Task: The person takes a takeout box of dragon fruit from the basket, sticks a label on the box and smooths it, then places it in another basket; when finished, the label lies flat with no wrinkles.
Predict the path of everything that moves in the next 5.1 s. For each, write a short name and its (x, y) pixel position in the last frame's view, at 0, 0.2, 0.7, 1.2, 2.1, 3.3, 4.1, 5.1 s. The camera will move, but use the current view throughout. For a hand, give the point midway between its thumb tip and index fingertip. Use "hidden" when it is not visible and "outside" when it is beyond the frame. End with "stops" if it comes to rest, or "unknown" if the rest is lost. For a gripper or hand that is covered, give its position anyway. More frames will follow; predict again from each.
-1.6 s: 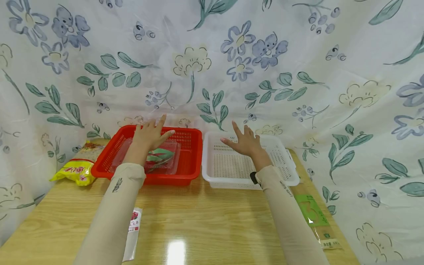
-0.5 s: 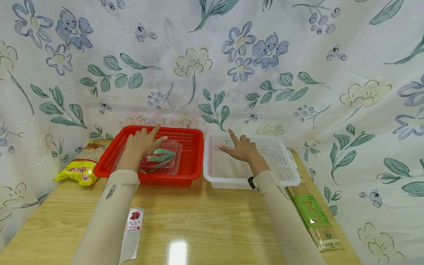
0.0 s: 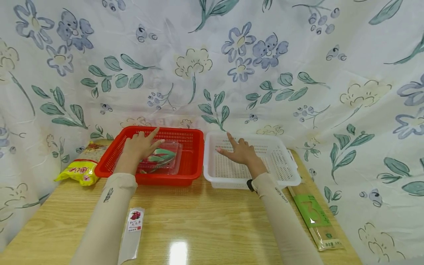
left hand: (156, 135) (155, 136) (152, 139) (148, 142) (138, 146) (115, 150) (107, 155) (104, 158)
right hand: (219, 142) (218, 142) (214, 146) (211, 148) (208, 150) unknown

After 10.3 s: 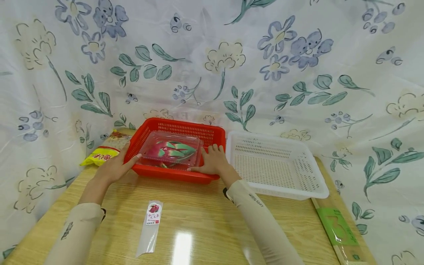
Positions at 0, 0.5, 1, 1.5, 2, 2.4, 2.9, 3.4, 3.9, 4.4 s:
right hand: (190, 158) (189, 158) (187, 157) (187, 156) (186, 154) (186, 154) (184, 152) (184, 151) stops

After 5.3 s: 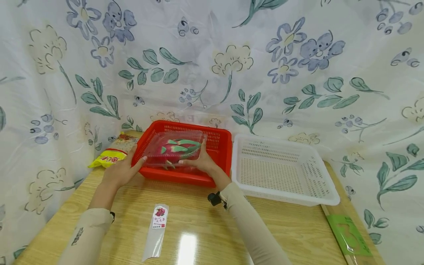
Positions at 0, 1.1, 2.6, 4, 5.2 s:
left hand: (136, 152) (135, 152) (150, 148) (155, 145) (156, 150)
right hand: (189, 147) (196, 145) (200, 144) (203, 146) (203, 150)

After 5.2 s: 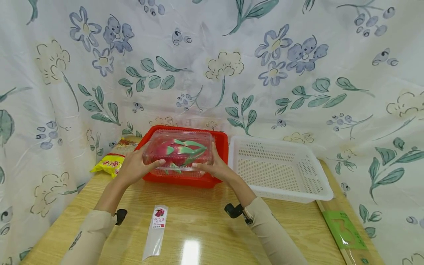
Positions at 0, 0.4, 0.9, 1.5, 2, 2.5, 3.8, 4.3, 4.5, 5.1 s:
clear plastic takeout box of dragon fruit: (179, 151) (180, 152) (181, 153) (181, 154) (181, 155) (181, 157) (181, 160) (181, 161) (182, 162) (182, 165)
left hand: (154, 152) (154, 152) (154, 153) (155, 153) (155, 154) (154, 156) (154, 160) (155, 162) (155, 163) (155, 165)
right hand: (199, 151) (200, 152) (201, 153) (202, 155) (203, 155) (203, 158) (203, 161) (203, 162) (205, 163) (204, 166)

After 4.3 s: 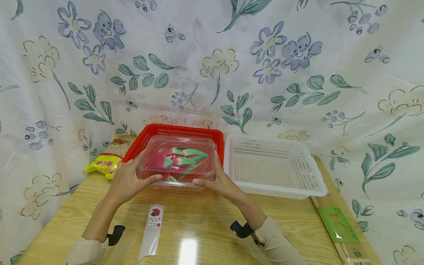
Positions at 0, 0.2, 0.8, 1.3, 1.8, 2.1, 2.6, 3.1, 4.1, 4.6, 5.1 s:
clear plastic takeout box of dragon fruit: (177, 160) (177, 161) (178, 165) (178, 166) (178, 167) (179, 167) (179, 169) (179, 170) (180, 174) stops
left hand: (150, 162) (150, 163) (150, 165) (150, 167) (149, 169) (150, 169) (151, 171) (150, 172) (151, 175) stops
right hand: (199, 161) (200, 162) (200, 165) (201, 166) (201, 167) (202, 168) (203, 169) (204, 171) (207, 175) stops

